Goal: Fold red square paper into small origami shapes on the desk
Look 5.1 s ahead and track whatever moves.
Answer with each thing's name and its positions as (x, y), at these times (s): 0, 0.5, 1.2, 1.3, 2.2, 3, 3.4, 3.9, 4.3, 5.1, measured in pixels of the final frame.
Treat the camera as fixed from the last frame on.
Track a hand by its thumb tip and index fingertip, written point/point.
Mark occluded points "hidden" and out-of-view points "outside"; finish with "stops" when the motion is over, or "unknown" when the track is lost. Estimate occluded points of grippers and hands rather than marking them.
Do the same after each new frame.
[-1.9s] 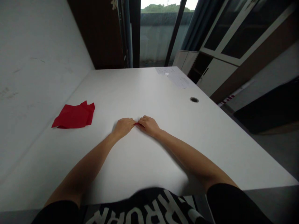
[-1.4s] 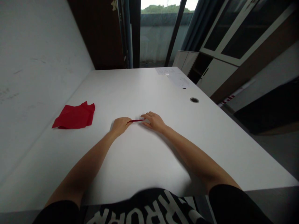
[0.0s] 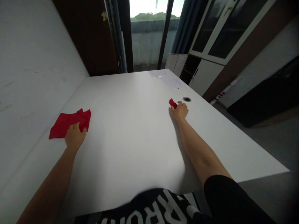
small folded red origami piece: (174, 104) (183, 103) stops
creased red origami paper: (72, 124) (76, 123) (129, 121) (129, 122) (125, 121) (127, 127) (127, 127) (127, 126) (126, 126) (126, 133)
left hand: (86, 128)/(79, 123) (86, 126)/(87, 125) (127, 137)/(132, 131) (125, 137)/(129, 128) (118, 122)/(119, 124) (114, 125)/(115, 124) (117, 125)/(116, 123) (120, 126)/(119, 122) (118, 125)/(116, 124) (121, 128)/(118, 130)
right hand: (173, 107)/(179, 103) (185, 105)/(187, 103) (146, 124)/(139, 119) (145, 124)/(139, 122) (140, 119)/(138, 118) (143, 120)/(141, 118) (139, 122)/(140, 119) (139, 121)/(140, 112) (137, 124)/(140, 123) (134, 133)/(139, 130)

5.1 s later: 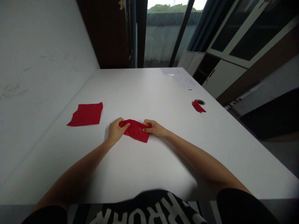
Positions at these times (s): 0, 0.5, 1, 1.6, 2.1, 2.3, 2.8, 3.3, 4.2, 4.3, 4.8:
creased red origami paper: (136, 130) (139, 127) (141, 125) (138, 127) (138, 131) (137, 132) (136, 131) (135, 129) (136, 126) stops
left hand: (129, 124)/(126, 126) (124, 127)/(131, 120) (130, 127)/(136, 119) (132, 128)/(129, 130) (123, 125)/(127, 126) (123, 126)/(130, 124) (132, 134)/(133, 127) (133, 131)/(132, 132) (135, 134)/(138, 128) (134, 134)/(137, 127) (133, 133)/(135, 126)
right hand: (142, 131)/(147, 128) (145, 126)/(147, 123) (147, 123)/(148, 121) (143, 126)/(141, 125) (142, 132)/(138, 131) (144, 132)/(137, 131) (145, 136)/(138, 136) (140, 129)/(143, 130) (141, 129)/(142, 124) (141, 131)/(141, 124) (145, 128)/(142, 127)

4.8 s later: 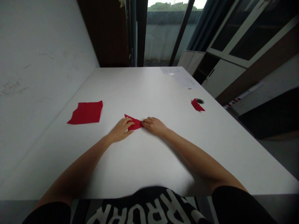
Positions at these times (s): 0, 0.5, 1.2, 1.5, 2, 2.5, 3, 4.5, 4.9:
creased red origami paper: (135, 123) (137, 124) (136, 123) (137, 124) (141, 129) (139, 133) (134, 131) (138, 128) (139, 128)
left hand: (133, 131)/(135, 124) (131, 122)/(135, 121) (128, 118)/(137, 116) (129, 119)/(138, 116) (129, 121)/(137, 127) (135, 124)/(137, 125) (133, 123)/(134, 124) (132, 128)/(135, 122) (131, 129)/(138, 124)
right hand: (145, 127)/(142, 126) (145, 120)/(143, 119) (141, 122)/(143, 120) (141, 124)/(142, 122) (137, 129)/(138, 129) (144, 130)/(138, 126) (144, 131)/(136, 130) (141, 124)/(143, 123) (144, 122)/(145, 122)

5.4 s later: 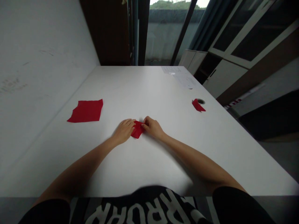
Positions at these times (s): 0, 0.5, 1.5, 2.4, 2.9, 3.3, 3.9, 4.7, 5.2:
creased red origami paper: (137, 129) (141, 130) (137, 127) (137, 123) (140, 123) stops
left hand: (134, 128)/(137, 125) (134, 126)/(135, 126) (132, 129)/(136, 125) (132, 127)/(134, 123) (135, 130)/(140, 122) (137, 132)/(140, 123) (138, 134)/(139, 121) (140, 134)/(140, 121) unknown
right hand: (143, 125)/(144, 124) (144, 120)/(141, 116) (140, 130)/(136, 128) (143, 123)/(145, 124) (143, 124)/(144, 122) (143, 124)/(144, 122) stops

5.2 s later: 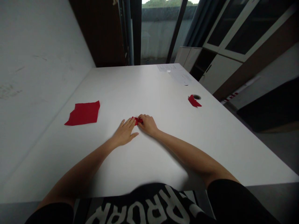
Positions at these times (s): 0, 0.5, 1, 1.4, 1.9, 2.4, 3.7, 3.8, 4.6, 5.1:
right hand: (139, 123)/(139, 119) (144, 119)/(142, 118) (146, 118)/(143, 117) (145, 117)/(143, 116) (141, 122)/(140, 118) (142, 121)/(140, 118) (145, 118)/(142, 117) (146, 117)/(143, 116) (144, 118)/(143, 117) (143, 121)/(139, 120)

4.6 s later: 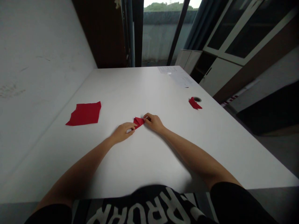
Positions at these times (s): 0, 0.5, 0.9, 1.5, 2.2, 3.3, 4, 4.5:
creased red origami paper: (138, 123) (135, 126) (136, 124) (134, 121) (139, 125) (139, 125) (140, 129) (140, 131)
left hand: (134, 131)/(136, 131) (134, 130)/(138, 124) (132, 128)/(136, 124) (131, 126)/(133, 119) (133, 128)/(136, 119) (135, 125)/(136, 118) (133, 123)/(136, 123) (135, 124)/(137, 125)
right hand: (145, 119)/(144, 118) (144, 122)/(140, 121) (141, 123)/(139, 122) (136, 127)/(138, 114) (139, 126)/(137, 116) (142, 124)/(138, 122) (138, 125)/(138, 125) (138, 126)/(138, 126)

